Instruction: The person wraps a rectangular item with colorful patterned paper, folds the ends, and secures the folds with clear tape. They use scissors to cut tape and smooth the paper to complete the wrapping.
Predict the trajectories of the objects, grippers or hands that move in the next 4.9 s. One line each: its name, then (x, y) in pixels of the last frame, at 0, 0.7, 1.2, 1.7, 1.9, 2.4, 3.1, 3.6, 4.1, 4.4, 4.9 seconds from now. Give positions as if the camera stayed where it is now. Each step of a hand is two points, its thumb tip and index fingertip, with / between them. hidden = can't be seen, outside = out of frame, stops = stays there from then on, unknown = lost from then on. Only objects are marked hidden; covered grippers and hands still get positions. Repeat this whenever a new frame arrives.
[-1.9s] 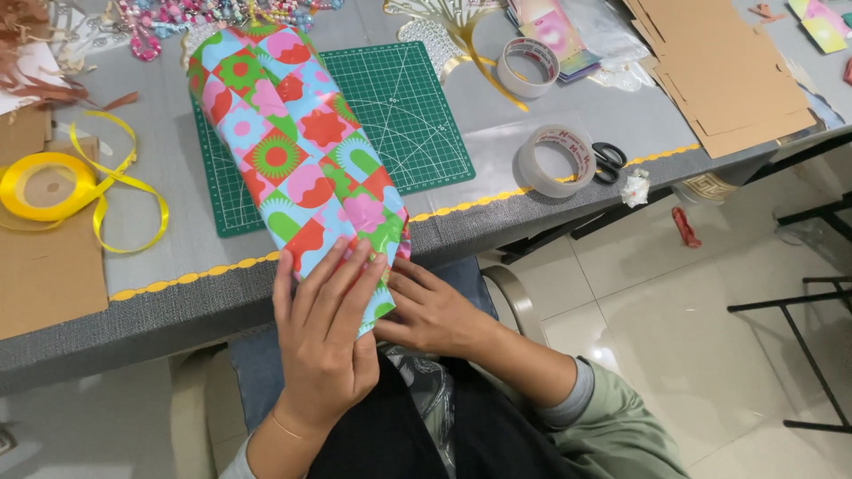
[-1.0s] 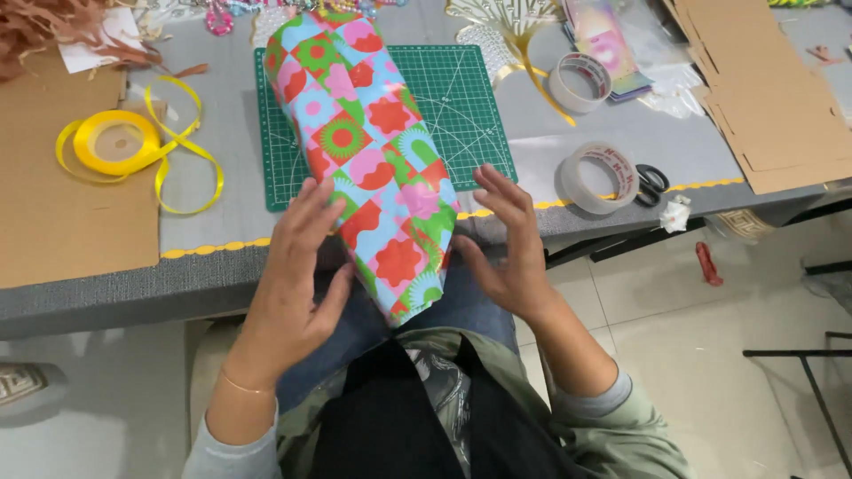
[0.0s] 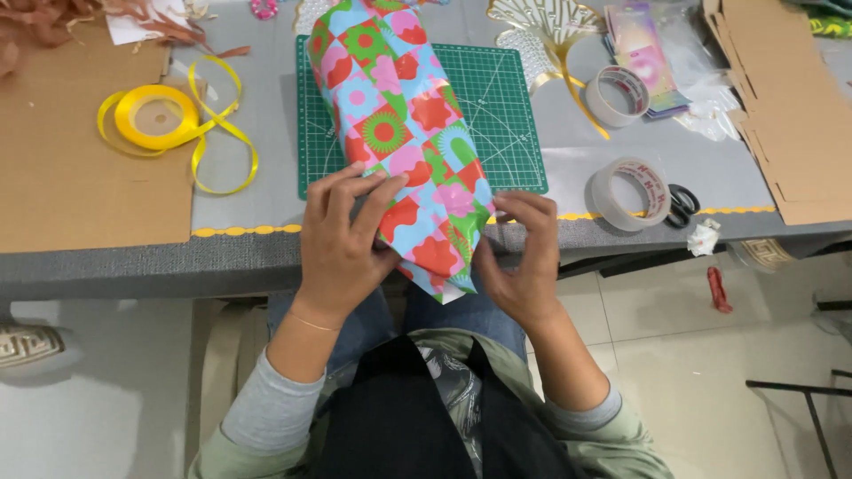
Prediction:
left hand: (419, 222)/(404, 179) (410, 223)/(405, 179) (398, 215)/(402, 185) (407, 201)/(437, 183) (411, 204)/(436, 184) (396, 212)/(439, 179) (428, 227)/(429, 185) (403, 247)/(434, 196) (421, 240)/(435, 193) (426, 238)/(436, 194) (441, 240)/(438, 200)
right hand: (475, 230)/(497, 194) (460, 263)/(466, 253) (462, 270)/(457, 284) (459, 276)/(442, 273) (446, 266)/(443, 274) (429, 258)/(432, 266) (442, 277)/(432, 262) (451, 249)/(446, 260) (446, 236)/(454, 239) (453, 242)/(454, 222) (444, 226)/(448, 225)

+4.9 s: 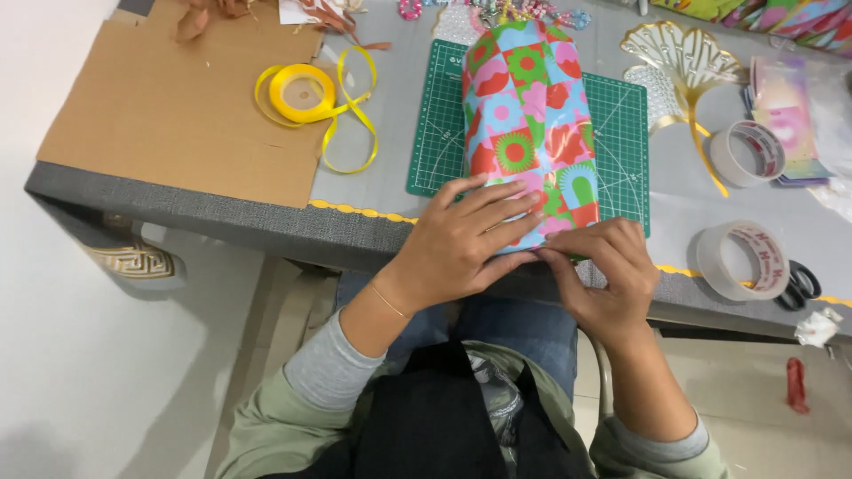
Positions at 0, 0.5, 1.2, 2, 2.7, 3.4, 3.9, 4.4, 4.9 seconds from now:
box wrapped in colorful patterned paper: (528, 141) (557, 131) (598, 120) (580, 163) stops
roll of clear tape: (741, 261) (741, 261) (741, 261) (632, 376) (615, 383) (620, 365) (614, 353) (618, 355) (600, 353)
left hand: (539, 256)/(546, 216) (541, 255)/(553, 215) (540, 249)/(549, 235) (684, 440)/(693, 386) (637, 406)/(633, 409) (629, 409)/(634, 398) (631, 419)/(618, 405) (628, 428)/(626, 409) (634, 418)/(664, 411)
right hand: (543, 243)/(548, 243) (550, 244)/(545, 245) (595, 270)/(617, 242) (690, 427)/(669, 407) (666, 439)/(689, 393) (698, 371)/(724, 369) (630, 421)/(627, 410) (732, 412)/(732, 407) (684, 433)/(694, 439)

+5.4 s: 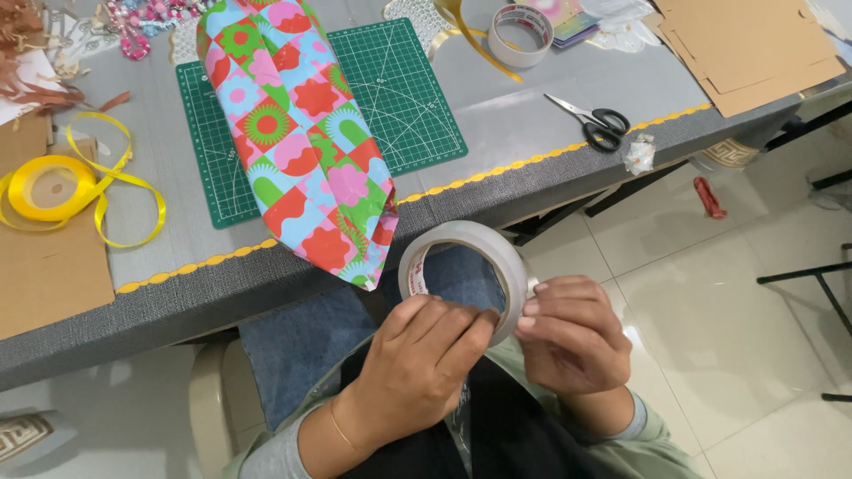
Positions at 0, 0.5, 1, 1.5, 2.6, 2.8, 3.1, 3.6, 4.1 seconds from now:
roll of clear tape: (463, 282) (463, 283) (458, 279) (460, 278) (469, 274) (473, 274) (488, 293) (492, 300) (504, 311)
left hand: (462, 334)/(493, 314) (472, 335)/(488, 319) (468, 327)/(487, 311) (471, 324)/(487, 309) (469, 325)/(493, 308) (483, 333)/(493, 315) (488, 312)/(476, 314) (488, 301)/(471, 312) (514, 263)/(488, 296)
right hand: (522, 322)/(525, 320) (530, 306)/(536, 304) (518, 308)/(528, 298) (519, 302)/(531, 297) (529, 287)/(539, 291) (535, 287)/(539, 293) (556, 293)/(545, 273) (534, 298)/(538, 300) (573, 283)/(555, 301)

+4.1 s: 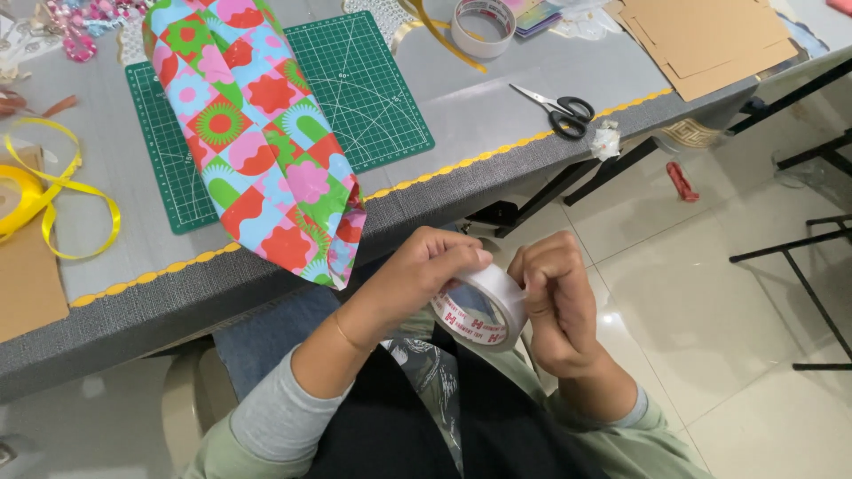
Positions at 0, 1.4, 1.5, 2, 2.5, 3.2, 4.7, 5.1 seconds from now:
box wrapped in colorful patterned paper: (253, 128) (253, 128) (253, 128) (253, 128) (253, 128) (253, 128) (253, 128) (155, 120)
roll of clear tape: (479, 305) (454, 150) (451, 149) (448, 150) (447, 151) (444, 148) (470, 127) (470, 127)
black-handled scissors: (560, 112) (547, 106) (553, 136) (518, 134) (513, 129) (524, 123) stops
left hand: (488, 256)/(463, 290) (469, 142)/(464, 120) (461, 139)/(457, 116) (454, 147)/(450, 121) (450, 148)/(448, 123) (445, 147)/(458, 97) (293, 222)/(227, 137) (310, 205)/(260, 144)
right hand: (545, 273)/(528, 291) (561, 125)/(554, 95) (568, 158)/(548, 117) (533, 157)/(515, 115) (529, 143)/(506, 114) (525, 159)/(517, 95) (393, 197)/(363, 181) (337, 256)/(324, 239)

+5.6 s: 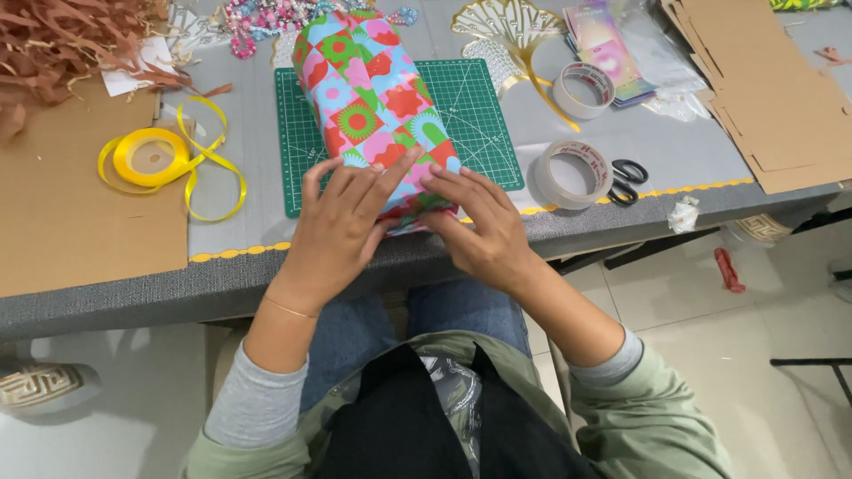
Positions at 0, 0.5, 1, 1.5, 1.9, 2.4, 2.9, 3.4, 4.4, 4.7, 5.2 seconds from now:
box wrapped in colorful patterned paper: (375, 120) (383, 117) (383, 119) (381, 120) (381, 120) (379, 121) (378, 121) (378, 118) (381, 114) (404, 149) (368, 179)
left hand: (394, 218)/(413, 155) (410, 216)/(404, 159) (411, 214)/(410, 164) (412, 212)/(410, 166) (411, 214)/(408, 166) (411, 211)/(394, 153) (410, 211)/(401, 163) (409, 212)/(402, 165) (406, 213)/(403, 170) (281, 210)/(285, 168) (272, 208)/(218, 155)
right hand: (421, 217)/(421, 219) (418, 207)/(421, 208) (443, 160)/(440, 151) (420, 145)/(416, 147) (430, 157)/(412, 151) (441, 171)/(436, 170) (420, 211)/(418, 206) (417, 202)/(415, 190) (422, 204)/(409, 195) (470, 175)/(454, 134) (478, 278)/(469, 223)

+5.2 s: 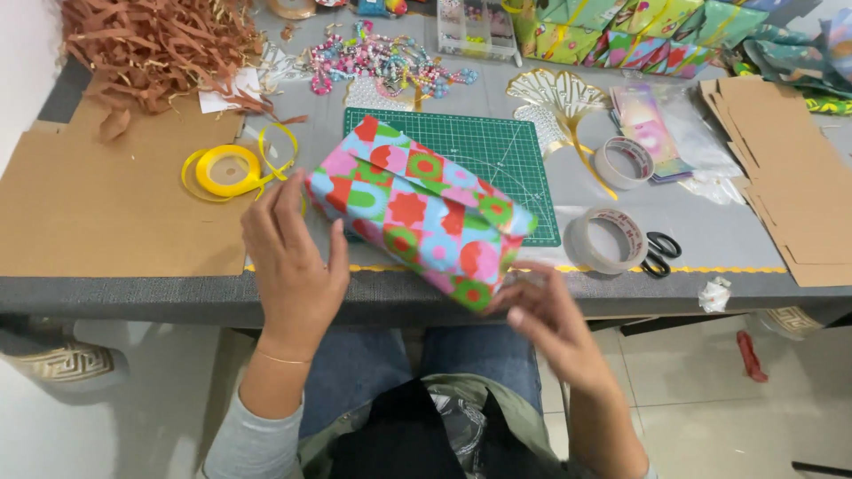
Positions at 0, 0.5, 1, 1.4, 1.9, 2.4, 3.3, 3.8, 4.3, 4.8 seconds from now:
box wrapped in colorful patterned paper: (421, 210) (414, 212) (426, 203) (430, 196) stops
left hand: (332, 224)/(301, 171) (367, 259)/(353, 187) (400, 252)/(392, 188) (403, 233)/(395, 187) (409, 239)/(405, 178) (421, 245)/(431, 206) (429, 218)/(457, 197) (415, 244)/(424, 209) (426, 255)/(432, 248) (404, 269)/(403, 265)
right hand: (510, 318)/(508, 264) (511, 261)/(486, 233) (460, 250)/(468, 192) (464, 232)/(473, 201) (475, 253)/(485, 240) (434, 284)/(458, 259) (465, 302)/(457, 313) (456, 262)/(460, 210) (430, 267)/(431, 213) (425, 262)/(433, 217)

